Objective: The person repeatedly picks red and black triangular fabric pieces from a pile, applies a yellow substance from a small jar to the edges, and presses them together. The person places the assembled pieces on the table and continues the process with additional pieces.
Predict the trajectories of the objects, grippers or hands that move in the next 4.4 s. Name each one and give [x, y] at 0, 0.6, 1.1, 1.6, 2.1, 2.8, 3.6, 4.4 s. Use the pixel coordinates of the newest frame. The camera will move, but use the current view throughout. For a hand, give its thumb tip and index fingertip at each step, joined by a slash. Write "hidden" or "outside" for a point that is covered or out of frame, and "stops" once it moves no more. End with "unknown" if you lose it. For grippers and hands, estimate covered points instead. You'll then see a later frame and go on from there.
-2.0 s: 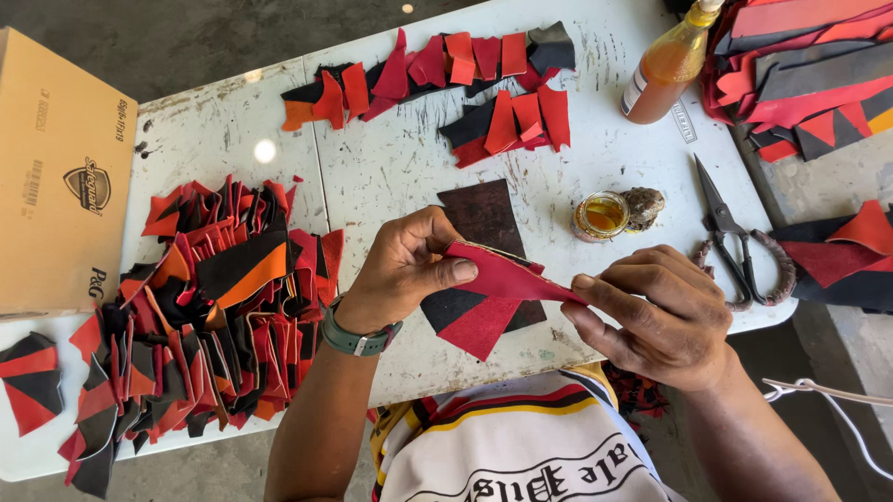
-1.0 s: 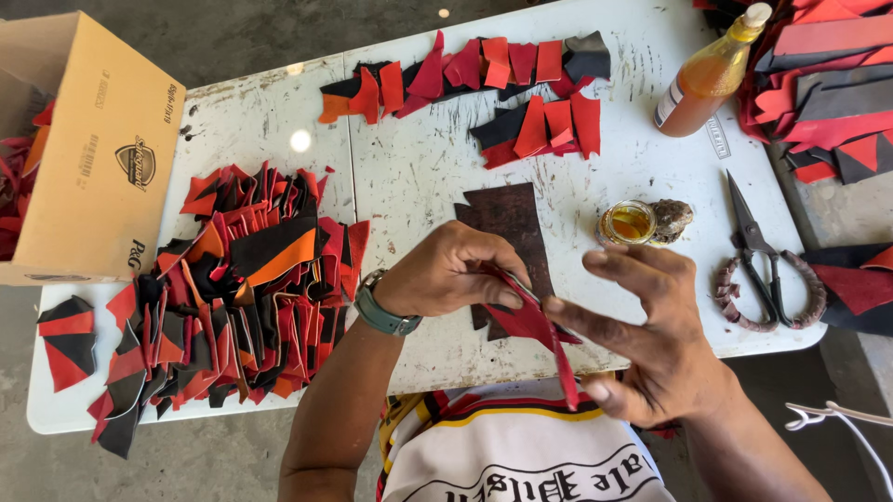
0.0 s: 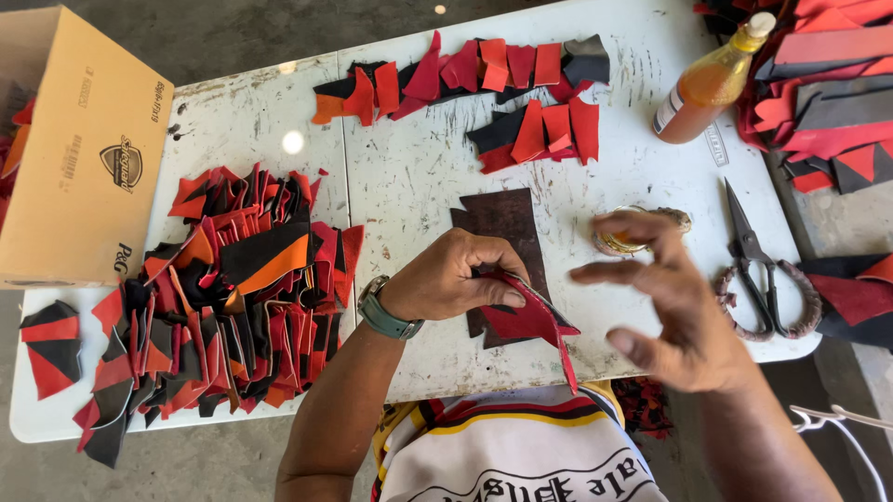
crimson and black leather patchwork piece: [530, 315] [523, 308] [470, 259] [473, 149] [494, 144] [487, 129] stops
left hand: [521, 306]/[518, 290] [503, 295]/[498, 280] [478, 238]/[473, 225] [488, 143]/[497, 120] [502, 125]/[494, 95] [442, 209]/[439, 196] [496, 153]/[512, 112] [474, 148]/[486, 71]
right hand: [614, 342]/[581, 283] [593, 365]/[566, 309] [614, 322]/[594, 293] [570, 332]/[565, 303] [564, 334]/[564, 296] [508, 309]/[505, 269] [489, 341]/[486, 293] [487, 336]/[484, 288]

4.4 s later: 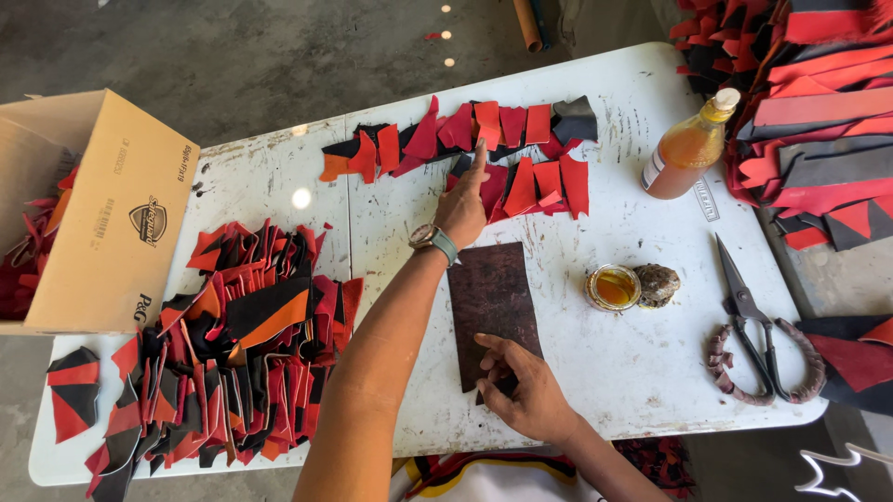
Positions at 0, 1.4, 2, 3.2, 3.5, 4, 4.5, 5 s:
brown stone-like lump: [656, 284] [677, 358] [692, 359] [665, 299] stops
left hand: [473, 197]/[482, 128] [652, 433]/[643, 296] [644, 400]/[655, 299] [532, 388]/[535, 381] [527, 378]/[516, 392] [610, 386]/[618, 342] [597, 393]/[599, 333] [519, 351]/[523, 351]
right hand: [484, 386]/[481, 337] [662, 344]/[712, 308] [670, 331]/[724, 301] [639, 274]/[669, 244] [635, 293]/[671, 255] [558, 380]/[587, 271] [555, 326]/[592, 210] [640, 235]/[571, 178]

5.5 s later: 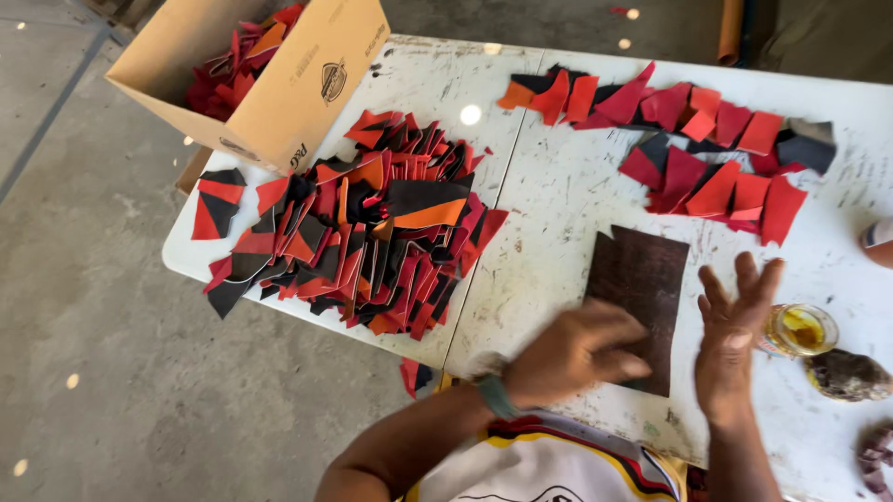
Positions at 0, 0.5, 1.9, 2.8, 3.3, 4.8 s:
black and orange leather patchwork piece: [426, 204] [443, 203] [673, 315] [664, 313] [657, 323] [659, 333]
left hand: [643, 376]/[643, 333] [463, 225]/[449, 190] [633, 323]/[648, 292] [611, 320]/[630, 298] [618, 316]/[644, 312] [623, 327]/[635, 321]
right hand: [732, 328]/[790, 262] [685, 350]/[761, 297] [668, 317]/[760, 270] [684, 304]/[762, 264] [681, 334]/[745, 289] [680, 363]/[716, 318]

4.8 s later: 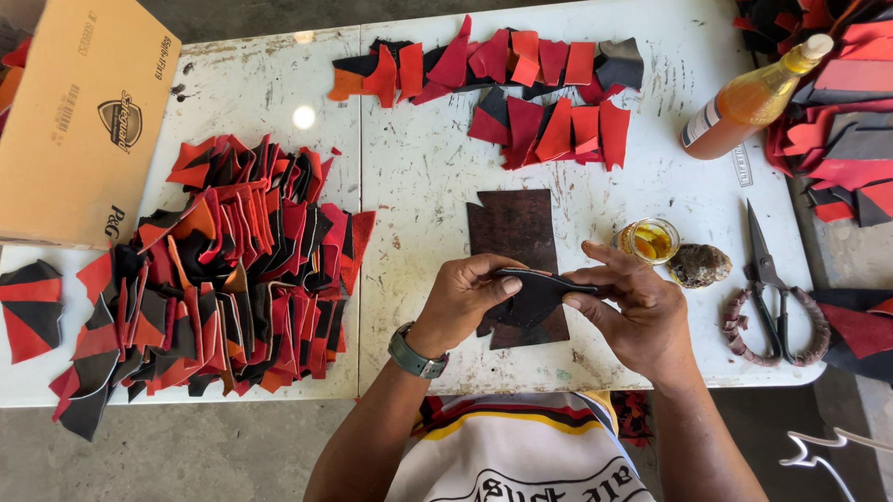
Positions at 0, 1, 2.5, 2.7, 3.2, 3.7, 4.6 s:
black and orange leather patchwork piece: [532, 294] [531, 299] [532, 309] [528, 301] [538, 326] [511, 281] [545, 292]
left hand: [518, 284]/[527, 274] [511, 282]/[516, 272] [525, 293]/[521, 280] [529, 285]/[520, 272] [534, 303]/[531, 290] [497, 265]/[493, 261] [531, 288]/[520, 283]
right hand: [573, 300]/[589, 249] [569, 311]/[585, 262] [596, 345]/[563, 293] [579, 333]/[554, 277] [604, 341]/[561, 281] [655, 283]/[659, 244] [632, 318]/[661, 251]

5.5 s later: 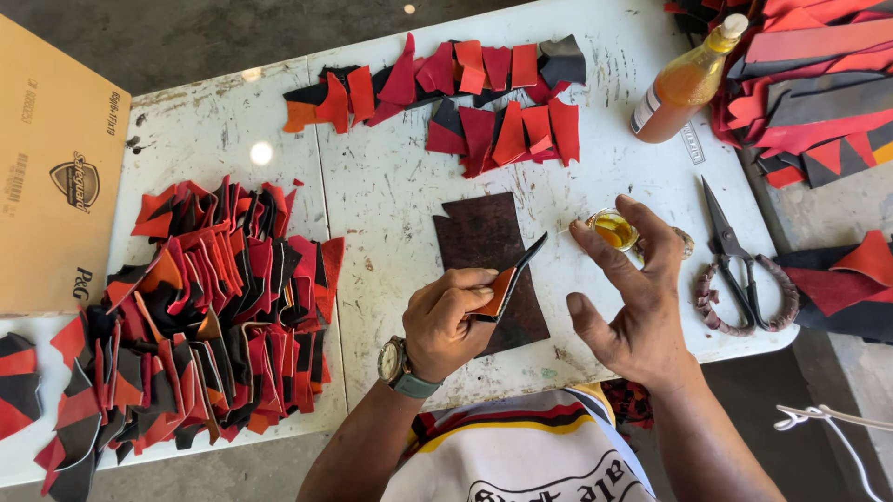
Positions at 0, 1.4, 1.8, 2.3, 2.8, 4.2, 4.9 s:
black and orange leather patchwork piece: [502, 286] [493, 287] [509, 289] [513, 299] [510, 296] [489, 276] [478, 288]
left hand: [498, 294]/[482, 295] [483, 294]/[471, 294] [500, 295]/[486, 295] [503, 304]/[491, 305] [497, 301]/[485, 302] [481, 278]/[479, 262] [503, 295]/[499, 285]
right hand: [561, 305]/[569, 236] [601, 275]/[610, 241] [621, 354]/[623, 270] [573, 341]/[565, 264] [581, 323]/[583, 240] [623, 261]/[620, 238] [535, 348]/[507, 286]

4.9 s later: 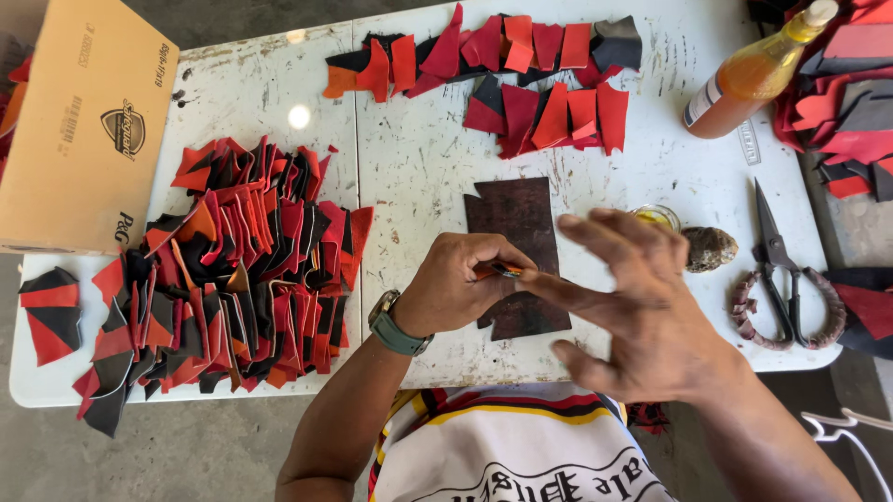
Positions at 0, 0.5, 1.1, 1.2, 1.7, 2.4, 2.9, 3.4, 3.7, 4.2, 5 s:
black and orange leather patchwork piece: [502, 272] [543, 261] [544, 309] [539, 322] [539, 330] [527, 329] [524, 265] [523, 265] [521, 278] [528, 292] [536, 324]
left hand: [528, 282]/[525, 271] [530, 263]/[534, 248] [525, 300]/[535, 287] [531, 308]/[539, 294] [526, 318]/[531, 307] [515, 316]/[526, 302] [506, 275]/[510, 254] [500, 272]/[509, 251] [497, 287]/[512, 265] [521, 300]/[525, 283] [518, 314]/[523, 304]
right hand: [556, 338]/[534, 272] [569, 279]/[611, 215] [661, 390]/[591, 297] [615, 378]/[560, 289] [583, 362]/[553, 287] [633, 404]/[579, 323] [567, 350]/[574, 266] [586, 377]/[570, 295] [577, 333]/[567, 258] [598, 333]/[574, 264] [601, 383]/[576, 304]

